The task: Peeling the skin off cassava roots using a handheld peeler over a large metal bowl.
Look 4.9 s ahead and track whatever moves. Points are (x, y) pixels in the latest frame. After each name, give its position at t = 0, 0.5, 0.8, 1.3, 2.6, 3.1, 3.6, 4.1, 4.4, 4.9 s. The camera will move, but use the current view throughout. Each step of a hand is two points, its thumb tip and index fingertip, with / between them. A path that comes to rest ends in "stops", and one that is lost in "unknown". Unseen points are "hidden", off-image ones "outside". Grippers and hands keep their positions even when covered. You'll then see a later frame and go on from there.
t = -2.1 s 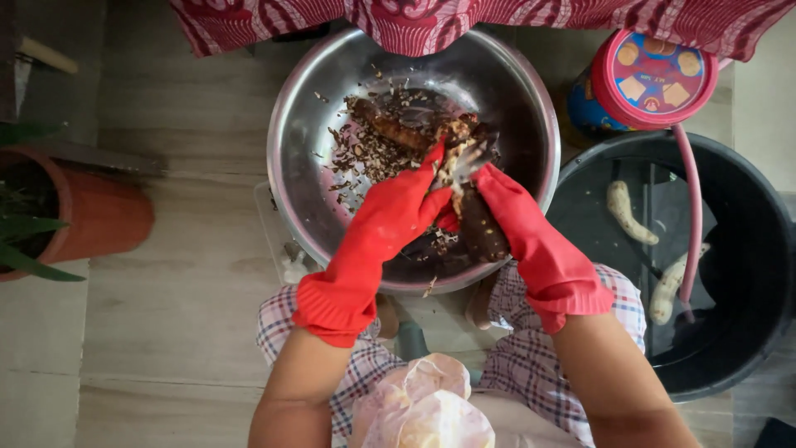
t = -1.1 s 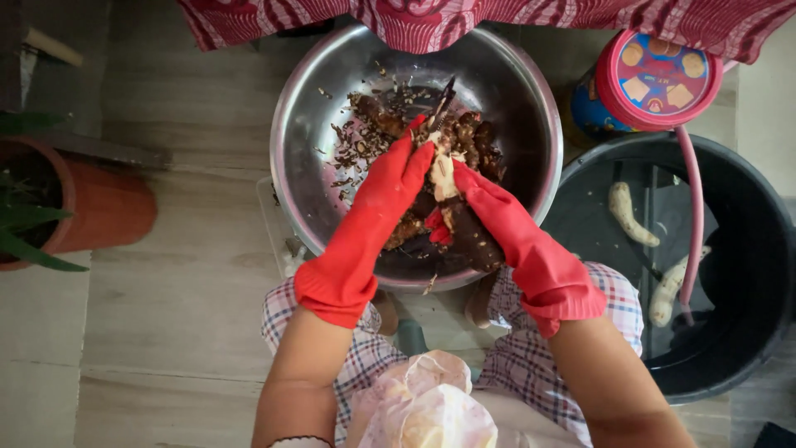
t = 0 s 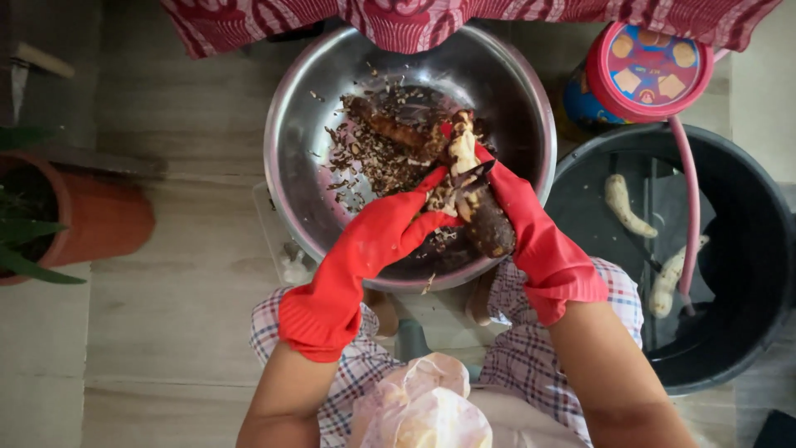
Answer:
partly peeled cassava root: (476, 193) (469, 203) (463, 212) (455, 203) (477, 196) (474, 213) (470, 217) (490, 200) (495, 206) (495, 208)
yellow-handled metal peeler: (453, 190) (434, 171) (437, 176) (423, 148) (437, 169) (438, 140) (438, 162) (451, 187) (437, 161) (440, 138)
left hand: (441, 222)/(444, 173) (437, 190)/(439, 169) (426, 207)/(421, 168) (439, 161)/(439, 170) (442, 196)/(443, 149) (435, 179)/(432, 135) (439, 193)/(436, 151) (447, 219)/(445, 167) (440, 191)/(437, 150) (434, 179)/(431, 138)
right hand: (479, 158)/(467, 161) (474, 173)/(451, 174) (463, 176)/(448, 176) (441, 172)/(439, 155) (481, 159)/(453, 185) (458, 168)/(433, 191) (455, 180)/(435, 200) (484, 182)/(468, 172) (485, 173)/(457, 160) (487, 178)/(462, 161)

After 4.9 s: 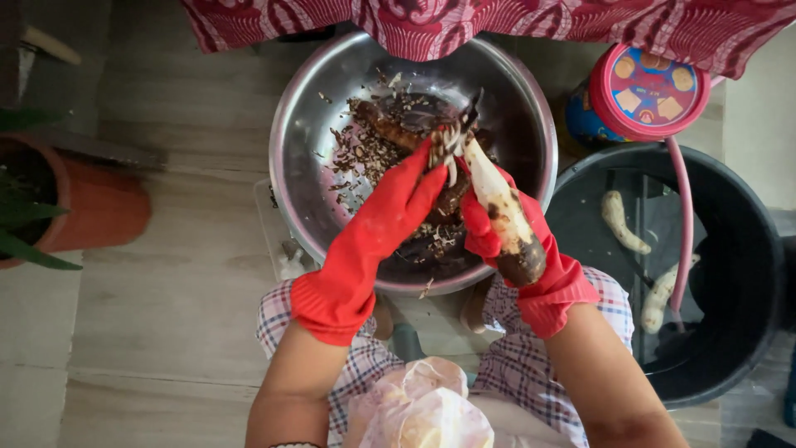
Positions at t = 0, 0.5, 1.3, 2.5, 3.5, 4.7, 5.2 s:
partly peeled cassava root: (502, 212) (513, 204) (470, 202) (462, 164) (460, 147) (485, 186) (481, 192)
yellow-handled metal peeler: (453, 139) (458, 159) (428, 156) (432, 125) (429, 134) (455, 176) (436, 134)
left hand: (445, 180)/(443, 140) (453, 190)/(444, 146) (434, 172)/(424, 155) (441, 141)/(427, 102) (435, 124)/(431, 117) (461, 207)/(449, 115) (452, 168)/(448, 112)
right hand: (496, 181)/(472, 163) (506, 176)/(459, 157) (460, 180)/(449, 177) (446, 187)/(449, 121) (460, 167)/(446, 122) (480, 153)/(451, 183) (494, 143)/(454, 204)

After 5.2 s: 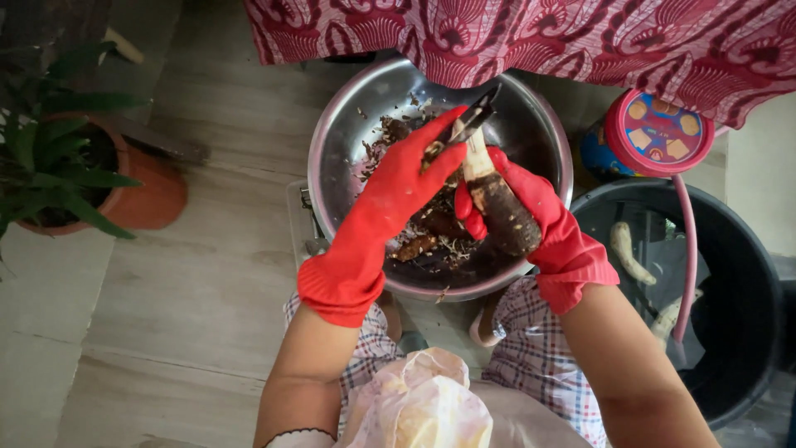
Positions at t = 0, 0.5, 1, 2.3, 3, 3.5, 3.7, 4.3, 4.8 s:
partly peeled cassava root: (490, 189) (492, 195) (502, 180) (491, 183) (495, 175) (488, 188) (485, 190) (495, 171) (487, 193)
yellow-handled metal peeler: (455, 129) (457, 173) (456, 165) (439, 167) (456, 154) (440, 168) (433, 168) (466, 148) (475, 169)
left hand: (467, 158)/(467, 112) (465, 199)/(468, 128) (450, 191)/(453, 137) (431, 183)/(439, 154) (450, 171)/(452, 154) (428, 183)/(434, 159) (418, 181)/(424, 168) (463, 172)/(467, 153) (473, 191)/(459, 140)
right hand: (505, 145)/(465, 199) (503, 155)/(470, 197) (513, 134)/(476, 184) (496, 130)/(459, 184) (504, 133)/(467, 173) (488, 146)/(468, 136) (477, 153)/(465, 134) (506, 127)/(476, 131) (492, 167)/(459, 183)

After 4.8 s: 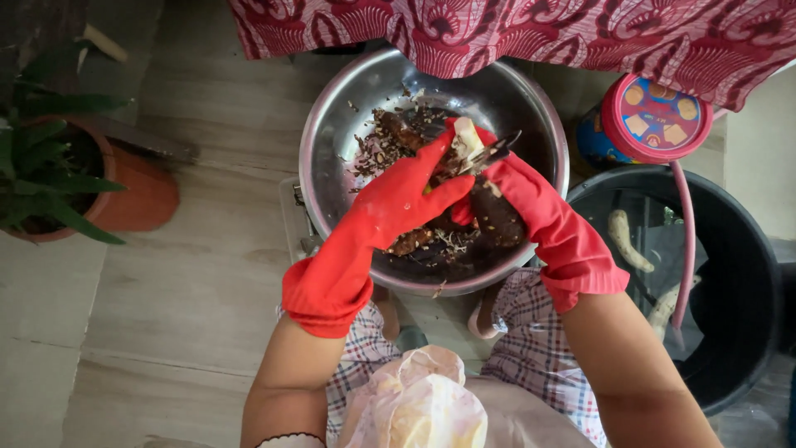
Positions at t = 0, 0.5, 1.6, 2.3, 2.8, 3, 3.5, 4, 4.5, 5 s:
partly peeled cassava root: (486, 189) (468, 164) (490, 168) (541, 165) (514, 146) (509, 148) (514, 155) (523, 156) (515, 160) (507, 165)
yellow-handled metal peeler: (474, 164) (434, 145) (474, 164) (459, 146) (472, 171) (470, 170) (506, 183) (504, 145) (516, 184) (510, 185)
left hand: (472, 187)/(457, 135) (457, 146)/(457, 142) (472, 186)/(470, 144) (456, 168)/(458, 135) (473, 188)/(479, 145) (477, 190)/(479, 136) (509, 204)/(497, 129) (515, 170)/(498, 144) (513, 202)/(514, 132) (503, 212)/(505, 150)
right hand: (491, 163)/(458, 179) (451, 198)/(440, 153) (443, 191)/(447, 154) (474, 170)/(486, 158) (572, 108)/(530, 95) (550, 112)/(527, 99) (525, 146)/(512, 134) (537, 116)/(537, 126) (525, 147)/(523, 131) (509, 139)/(491, 139)

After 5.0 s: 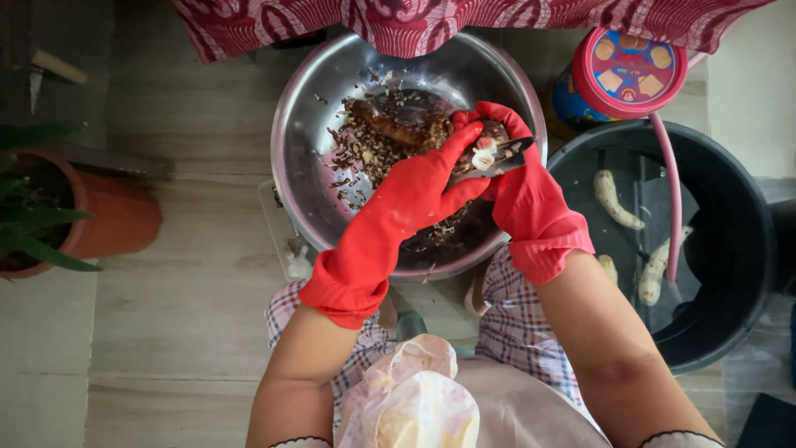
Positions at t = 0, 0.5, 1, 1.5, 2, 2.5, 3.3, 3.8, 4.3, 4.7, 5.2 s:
partly peeled cassava root: (488, 141) (495, 131) (502, 133) (495, 148) (496, 135) (491, 130) (501, 127) (502, 129) (500, 127) (499, 128) (493, 116)
yellow-handled metal peeler: (490, 162) (475, 131) (487, 169) (474, 142) (491, 177) (489, 157) (492, 165) (494, 163) (491, 167) (490, 166) (432, 147)
left hand: (486, 190)/(481, 127) (482, 141)/(469, 129) (483, 194)/(478, 129) (488, 167)/(481, 125) (483, 197)/(476, 123) (495, 181)/(475, 129) (483, 196)/(480, 129) (488, 196)/(486, 135) (481, 197)/(484, 135) (483, 199)/(485, 144) (446, 138)/(443, 122)
right hand: (486, 114)/(468, 116) (507, 104)/(502, 106) (499, 101)/(480, 101) (492, 108)/(472, 101) (493, 122)/(481, 107) (494, 105)/(473, 106) (507, 91)/(478, 88) (504, 96)/(473, 90) (510, 87)/(476, 79) (507, 87)/(474, 77) (534, 85)/(510, 66)

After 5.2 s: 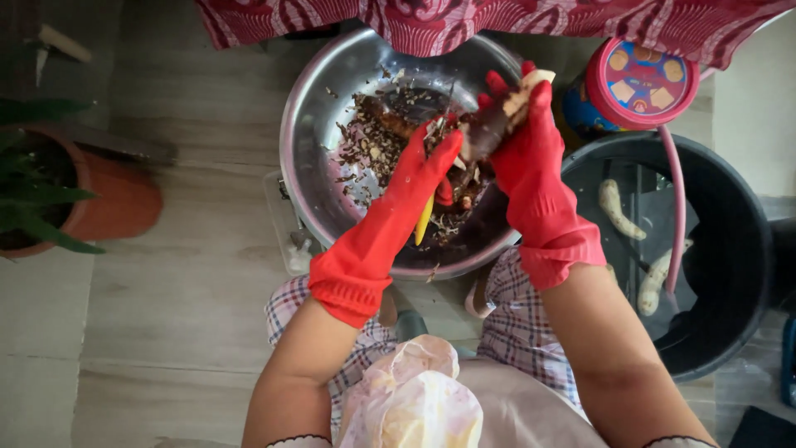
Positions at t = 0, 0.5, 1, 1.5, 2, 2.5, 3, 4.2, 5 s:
partly peeled cassava root: (500, 118) (450, 118) (478, 118) (494, 114) (501, 113) (503, 118) (493, 125) (502, 125) (501, 127)
yellow-handled metal peeler: (438, 147) (394, 120) (447, 119) (478, 170) (493, 162) (498, 164) (479, 133) (497, 136) (490, 139)
left hand: (454, 138)/(450, 122) (402, 95)/(403, 105) (466, 130)/(440, 77) (482, 194)/(464, 122) (485, 187)/(475, 120) (493, 179)/(480, 118) (491, 145)/(467, 89) (499, 159)/(486, 104) (488, 156)/(469, 93)
right hand: (544, 90)/(519, 69) (485, 110)/(484, 110) (473, 111)/(474, 91) (525, 74)/(471, 109) (527, 85)/(485, 97) (538, 89)/(495, 101) (514, 96)/(486, 99) (519, 92)/(481, 95) (511, 93)/(483, 73)

